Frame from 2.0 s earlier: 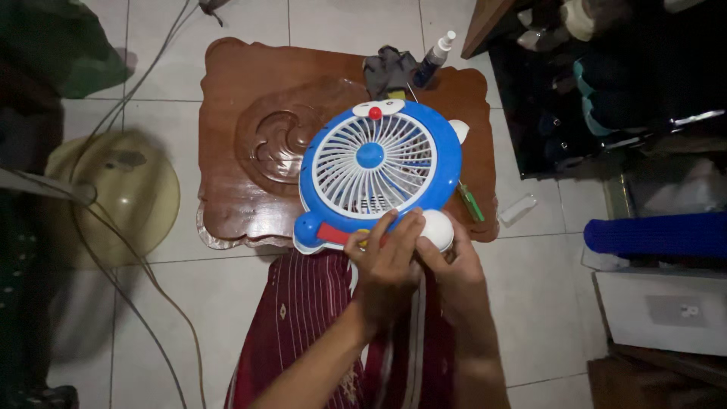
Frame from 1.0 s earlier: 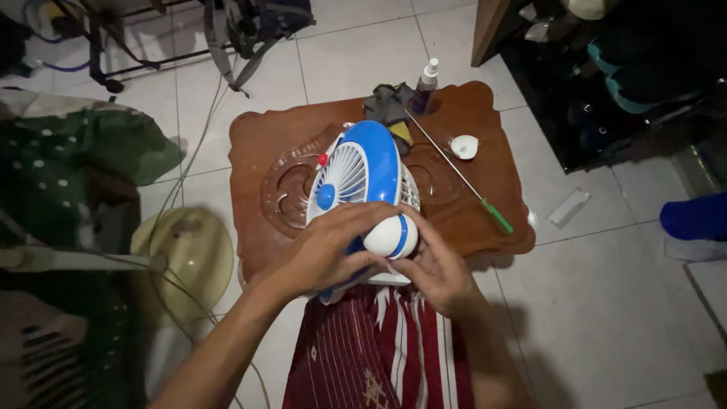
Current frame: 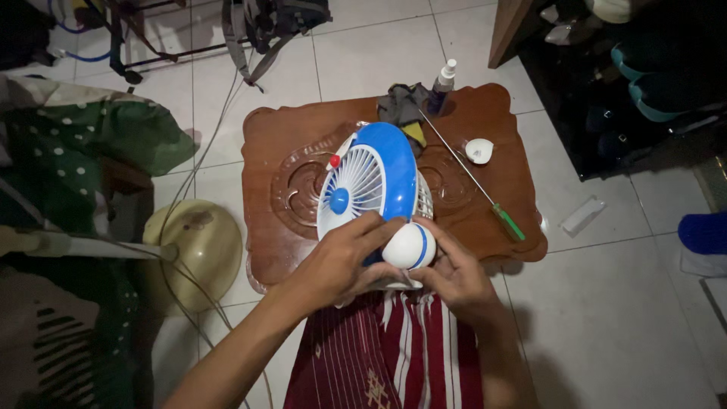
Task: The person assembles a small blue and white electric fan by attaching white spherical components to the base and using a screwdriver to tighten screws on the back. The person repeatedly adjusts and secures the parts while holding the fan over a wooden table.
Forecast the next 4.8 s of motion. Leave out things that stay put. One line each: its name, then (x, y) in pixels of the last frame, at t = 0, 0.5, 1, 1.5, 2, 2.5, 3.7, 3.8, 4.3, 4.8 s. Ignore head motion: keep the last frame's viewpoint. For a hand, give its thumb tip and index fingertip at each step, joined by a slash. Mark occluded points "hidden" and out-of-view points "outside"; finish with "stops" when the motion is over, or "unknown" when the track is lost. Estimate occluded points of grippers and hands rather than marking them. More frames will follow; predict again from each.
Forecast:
blue and white cartoon electric fan: (373, 195) (371, 196) (368, 195) (371, 189) (340, 180) (327, 172) (365, 195) (369, 194) (375, 190) (373, 186)
white plastic dome cap: (402, 245) (404, 243) (398, 250) (370, 229) (325, 223) (328, 231) (416, 266) (417, 267) (428, 259) (426, 250)
left hand: (403, 281)/(405, 220) (411, 278)/(396, 218) (397, 279)/(407, 218) (373, 262)/(375, 200) (339, 251)/(324, 192) (337, 262)/(330, 202) (382, 276)/(402, 277) (389, 282)/(404, 270) (418, 270)/(423, 258) (416, 258)/(414, 245)
right hand: (413, 270)/(414, 219) (422, 261)/(419, 219) (406, 272)/(407, 218) (380, 258)/(393, 204) (347, 249)/(343, 189) (350, 258)/(333, 197) (415, 273)/(431, 246) (420, 273)/(432, 245) (433, 268)/(436, 240) (439, 254)/(436, 233)

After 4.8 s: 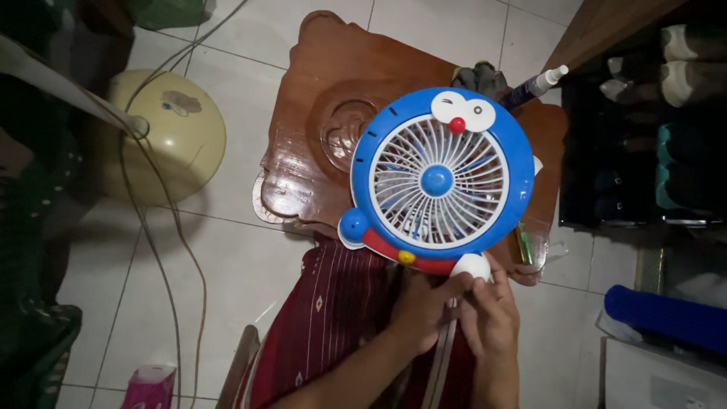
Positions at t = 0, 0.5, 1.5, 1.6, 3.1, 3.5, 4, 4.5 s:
white plastic dome cap: (470, 270) (482, 271) (480, 272) (481, 269) (506, 241) (493, 237) stops
white plastic dome cap: (537, 165) (537, 165) (537, 165) (537, 165) (537, 165) (537, 165) (536, 171) (528, 193)
left hand: (468, 280)/(462, 261) (352, 241)/(324, 224) (372, 220)/(378, 228) (372, 221)/(378, 228) (367, 211)/(374, 217) (361, 213)/(370, 221) (362, 211)/(372, 224) (355, 213)/(365, 219)
right hand: (482, 279)/(478, 253) (498, 279)/(491, 254) (470, 286)/(496, 258) (471, 287)/(495, 257) (497, 247)/(521, 231) (533, 218)/(540, 206) (541, 175)/(544, 170) (528, 200)/(533, 195)

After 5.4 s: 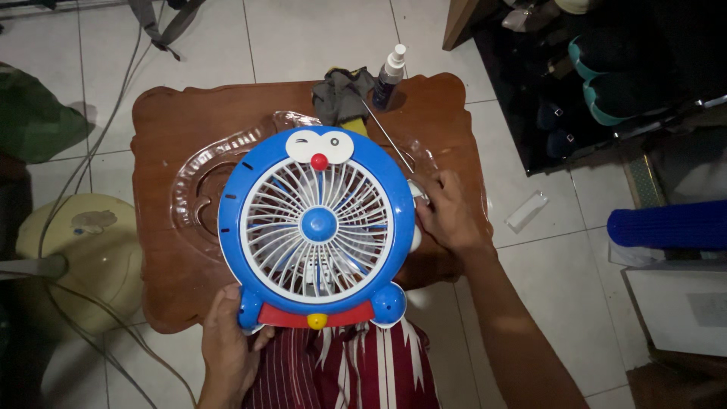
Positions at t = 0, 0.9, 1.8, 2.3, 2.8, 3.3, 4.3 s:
blue and white cartoon electric fan: (317, 224) (317, 223) (311, 231) (313, 232) (314, 230) (311, 233) (309, 236)
white plastic dome cap: (417, 191) (444, 186) (422, 305) (415, 307) (383, 318) (376, 315) (371, 320)
right hand: (418, 203)/(412, 178) (443, 192)/(456, 168) (453, 310)/(436, 275) (412, 312)/(427, 291) (383, 321)/(390, 302) (375, 327)/(390, 298) (377, 338)/(375, 307)

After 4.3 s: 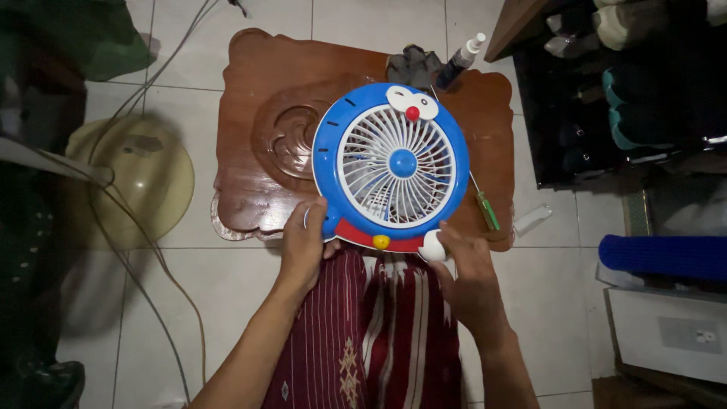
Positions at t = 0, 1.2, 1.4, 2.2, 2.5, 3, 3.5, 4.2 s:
blue and white cartoon electric fan: (390, 167) (390, 164) (390, 165) (383, 156) (375, 149) (382, 154) (389, 157) (373, 151)
white plastic dome cap: (433, 245) (434, 243) (433, 243) (430, 227) (422, 223) (441, 219) (449, 225) (426, 218)
left hand: (320, 201)/(330, 208) (320, 203)/(328, 205) (319, 201)/(330, 206) (309, 207)/(307, 208) (316, 208)/(312, 207) (345, 251)/(319, 212) (345, 242)/(324, 204) (343, 239)/(314, 200)
right hand: (431, 264)/(439, 234) (450, 239)/(436, 227) (445, 234)/(427, 227) (430, 225)/(432, 210) (408, 221)/(426, 203) (440, 216)/(445, 197) (463, 216)/(441, 211) (424, 212)/(434, 194)

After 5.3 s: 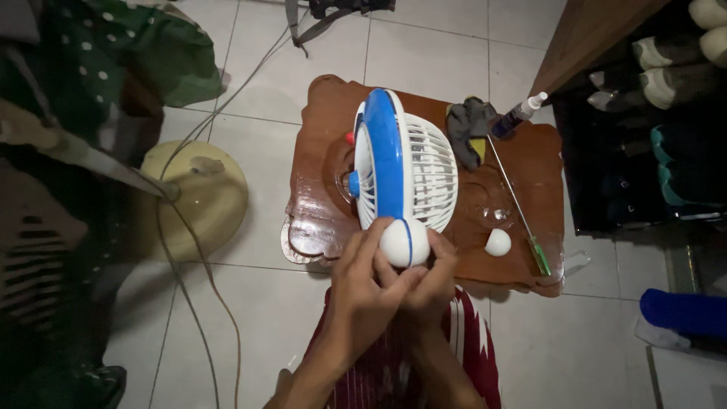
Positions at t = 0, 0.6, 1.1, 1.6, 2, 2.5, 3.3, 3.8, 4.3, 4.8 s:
blue and white cartoon electric fan: (400, 174) (387, 172) (395, 180) (395, 183) (388, 180) (388, 178) (386, 174) (385, 175) (388, 174) (393, 179)
white plastic dome cap: (394, 242) (364, 244) (354, 243) (344, 245) (333, 234) (325, 225) (314, 219) (313, 220) (315, 218) (324, 218)
long green-handled screwdriver: (519, 211) (519, 211) (519, 211) (520, 216) (546, 237) (480, 311) (455, 299) (454, 301) (445, 304) (451, 281)
left hand: (419, 272)/(391, 219) (392, 260)/(361, 218) (389, 251)/(355, 214) (380, 251)/(352, 221) (363, 243)/(336, 201) (351, 233)/(340, 202) (342, 231)/(324, 198) (339, 233)/(322, 198) (341, 233)/(323, 198) (349, 237)/(330, 198)
right hand: (377, 253)/(428, 237) (373, 272)/(394, 234) (424, 267)/(426, 235) (527, 247)/(533, 244) (548, 288)/(558, 271) (517, 349)/(503, 323) (513, 325)/(527, 344) (507, 324)/(503, 315) (496, 339)/(484, 321) (541, 334)/(524, 305)

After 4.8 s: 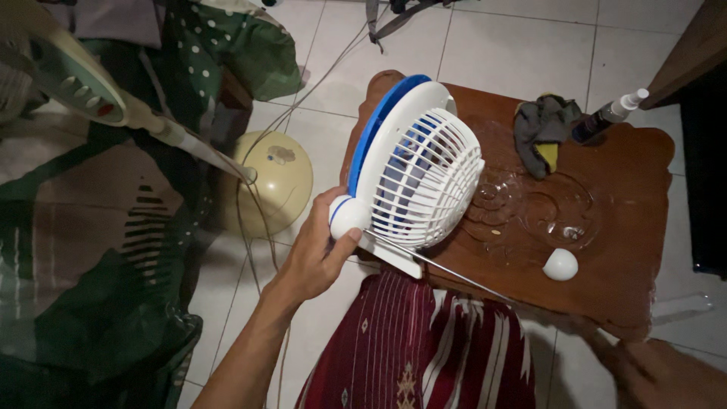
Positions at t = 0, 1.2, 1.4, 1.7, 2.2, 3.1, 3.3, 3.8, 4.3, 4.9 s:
blue and white cartoon electric fan: (411, 173) (408, 172) (406, 171) (405, 171) (418, 178) (416, 202) (423, 208) (432, 210) (441, 218) (437, 214)
white plastic dome cap: (335, 208) (336, 211) (331, 207) (331, 207) (345, 214) (348, 231) (360, 238) (370, 244) (372, 254) (366, 253)
long green-handled screwdriver: (494, 293) (523, 288) (510, 292) (502, 298) (511, 307) (552, 342) (557, 354) (551, 365) (549, 367) (589, 366)
left hand: (357, 230)/(344, 189) (357, 232)/(343, 192) (354, 230)/(338, 190) (352, 228)/(339, 190) (366, 243)/(354, 189) (369, 264)/(357, 212) (380, 273)/(364, 215) (389, 276)/(371, 221) (394, 283)/(376, 234) (393, 273)/(375, 237)
right hand: (606, 375)/(589, 335) (618, 330)/(593, 322) (618, 357)/(597, 348) (636, 374)/(623, 362) (587, 362)/(579, 359) (611, 398)/(603, 372) (597, 394)/(595, 378) (602, 396)/outside (617, 399)/(616, 395) outside/(679, 397)

